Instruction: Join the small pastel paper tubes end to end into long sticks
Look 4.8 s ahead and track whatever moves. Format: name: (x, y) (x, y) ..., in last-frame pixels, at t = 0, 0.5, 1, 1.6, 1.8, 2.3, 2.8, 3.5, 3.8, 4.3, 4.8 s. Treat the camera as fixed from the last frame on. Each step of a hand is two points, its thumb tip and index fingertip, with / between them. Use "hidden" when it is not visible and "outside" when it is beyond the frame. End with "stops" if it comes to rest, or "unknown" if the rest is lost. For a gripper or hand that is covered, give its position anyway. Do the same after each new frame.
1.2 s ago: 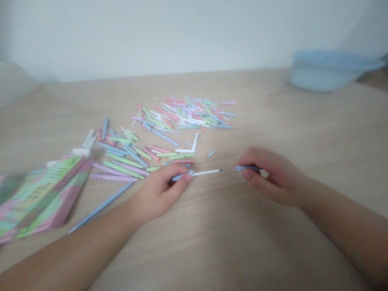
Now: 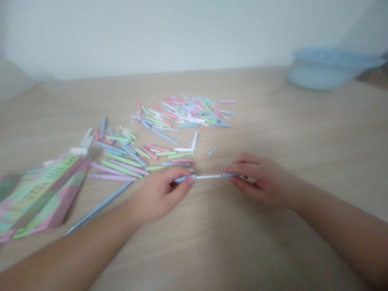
blue barrel tube: (184, 179) (189, 184) (190, 185) (191, 184) (191, 185) (190, 186) (193, 189) (195, 194) (193, 191) stops
thin white inner tube: (209, 176) (204, 183) hidden hidden hidden (206, 183) (207, 188) (222, 162) (221, 162) (224, 156) (286, 147)
blue tapered tube: (230, 175) (217, 183) (215, 183) (212, 183) (210, 182) (216, 182) hidden hidden hidden hidden hidden
left hand: (191, 180)/(191, 182) (195, 186)/(195, 188) (197, 187)/(196, 188) (196, 186)/(195, 187) (196, 186)/(195, 188) (194, 188)/(199, 176) (195, 190)/(200, 183) (193, 196)/(200, 191) (195, 193)/(201, 192) (193, 192)/(202, 188) (194, 191)/(201, 185)
right hand: (233, 181)/(221, 177) (217, 188)/(214, 188) (212, 188)/(211, 190) (210, 187)/(210, 187) (210, 185)/(210, 185) (216, 187)/(214, 184) (215, 187)/(213, 189) (230, 165)/(230, 168) (230, 164)/(229, 167) (231, 160)/(230, 163) (292, 155)/(290, 159)

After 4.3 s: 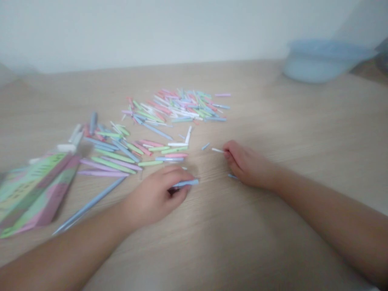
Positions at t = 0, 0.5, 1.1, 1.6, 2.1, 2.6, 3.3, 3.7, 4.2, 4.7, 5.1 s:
blue barrel tube: (186, 184) (186, 183) (189, 185) (189, 185) (191, 185) (190, 185) (190, 185) (194, 187) (188, 185) (183, 183) (179, 182)
thin white inner tube: (218, 150) (279, 139) (242, 151) (222, 129) (212, 162) (216, 172) (212, 176) (207, 155) (221, 139) (220, 138) (214, 157)
left hand: (187, 186)/(196, 182) (188, 185)/(195, 179) (191, 187)/(196, 181) (192, 188)/(195, 181) (191, 188)/(196, 183) (191, 188)/(196, 182) (190, 188)/(197, 182) (192, 193)/(200, 185) (194, 197)/(210, 184) (208, 172)/(209, 173) (215, 202)/(218, 207)
right hand: (225, 154)/(224, 157) (284, 147)/(282, 151) (246, 156)/(246, 161) (222, 134)/(221, 140) (218, 165)/(225, 175) (220, 179)/(231, 186) (229, 175)/(232, 180) (219, 165)/(223, 169) (216, 145)/(220, 153) (217, 146)/(223, 154) (210, 164)/(217, 170)

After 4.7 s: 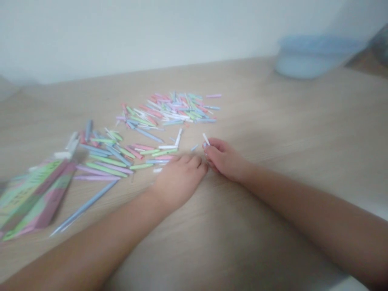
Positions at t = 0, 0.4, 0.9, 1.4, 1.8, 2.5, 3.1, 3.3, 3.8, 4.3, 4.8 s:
thin white inner tube: (206, 140) (199, 158) (199, 163) (201, 160) (161, 158) (126, 145) (186, 143) (182, 144) (187, 147) (196, 150) (200, 149)
blue tapered tube: hidden hidden (207, 174) (209, 169) hidden hidden hidden hidden (201, 164) (205, 162) (206, 159)
short thin blue piece: hidden hidden hidden hidden hidden hidden (190, 156) (184, 158) (184, 164) (186, 172) (186, 168)
left hand: (197, 172)/(199, 173) (199, 201)/(203, 205) (197, 192)/(194, 194) (207, 228)/(211, 227) (219, 248)/(223, 249) (223, 250)/(229, 242) (221, 247)/(227, 245) (216, 230)/(222, 228) (186, 178)/(187, 176) (182, 175)/(182, 169) (181, 175)/(184, 172)
right hand: (203, 147)/(210, 155) (196, 165)/(202, 170) (190, 178)/(195, 176) (193, 169)/(189, 171) (155, 163)/(157, 166) (143, 157)/(143, 155) (185, 159)/(185, 158) (183, 162)/(187, 164) (183, 166)/(187, 165) (185, 173)/(193, 169) (186, 168)/(196, 167)

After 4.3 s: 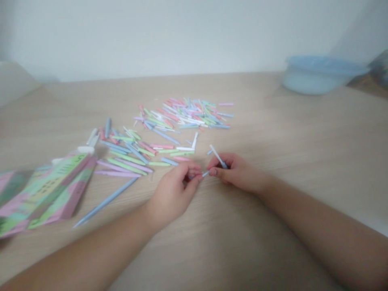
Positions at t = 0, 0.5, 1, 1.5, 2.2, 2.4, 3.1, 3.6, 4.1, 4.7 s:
thin white inner tube: (216, 154) (220, 153) (220, 154) (219, 156) (218, 158) (218, 161) (216, 167) (214, 167) (214, 154) (184, 136)
short thin blue piece: (206, 174) (206, 170) (206, 170) (205, 171) (204, 171) (203, 171) (205, 174) (203, 174) (206, 160) (205, 162)
left hand: (201, 176)/(200, 171) (199, 176)/(202, 174) (198, 175)/(201, 174) (196, 172)/(200, 172) (196, 173)/(199, 173) (196, 174)/(199, 175) (198, 173)/(201, 173) (198, 175)/(202, 172) (202, 182)/(210, 180) (203, 185)/(207, 185)
right hand: (206, 175)/(211, 172) (207, 170)/(214, 170) (206, 169)/(213, 171) (206, 171)/(211, 172) (205, 170)/(210, 172) (206, 172)/(209, 173) (204, 178)/(201, 176) (204, 176)/(205, 179) (210, 160)/(213, 165) (189, 141)/(191, 142)

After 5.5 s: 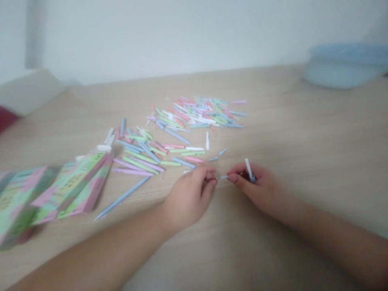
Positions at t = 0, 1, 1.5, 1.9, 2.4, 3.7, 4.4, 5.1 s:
thin white inner tube: (249, 167) (239, 181) (243, 180) (241, 182) (253, 174) (225, 115) (248, 108) (257, 173)
blue tapered tube: (253, 179) (248, 190) (251, 188) (250, 191) (262, 181) hidden hidden hidden
left hand: (212, 182)/(215, 173) (215, 187)/(220, 179) (216, 187)/(218, 176) (218, 189)/(222, 188) (217, 192)/(221, 178) (213, 183)/(217, 180) (213, 185)/(219, 182) (218, 184)/(222, 183)
right hand: (228, 173)/(227, 176) (224, 186)/(222, 189) (227, 189)/(224, 195) (228, 193)/(220, 194) (239, 175)/(228, 170) (218, 115)/(214, 118) (239, 110)/(240, 112) (245, 182)/(235, 185)

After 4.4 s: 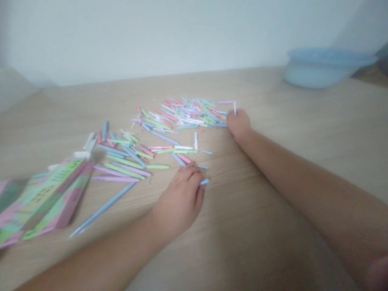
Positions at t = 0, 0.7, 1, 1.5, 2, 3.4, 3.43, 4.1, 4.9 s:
blue barrel tube: (204, 183) (206, 182) (211, 191) (216, 197) (199, 182) (215, 195) stops
thin white inner tube: (235, 107) (244, 172) (237, 184) (234, 179) (225, 179) (225, 193) (227, 194) (225, 195) (226, 191)
blue tapered tube: hidden hidden (245, 192) (243, 188) hidden hidden hidden (235, 196) (229, 195)
left hand: (203, 186)/(209, 183) (207, 185)/(211, 184) (208, 194)/(216, 191) (213, 202)/(222, 197) (202, 183)/(212, 177) (213, 199)/(222, 188) (213, 200)/(222, 188) (215, 201)/(222, 190) (215, 201)/(221, 195)
right hand: (227, 110)/(227, 111) (233, 182)/(224, 185) (227, 195)/(222, 201) (223, 199)/(220, 194) (230, 182)/(231, 192) (234, 198)/(223, 195) (234, 199)/(223, 194) (241, 203)/(240, 203) (234, 202)/(240, 206)

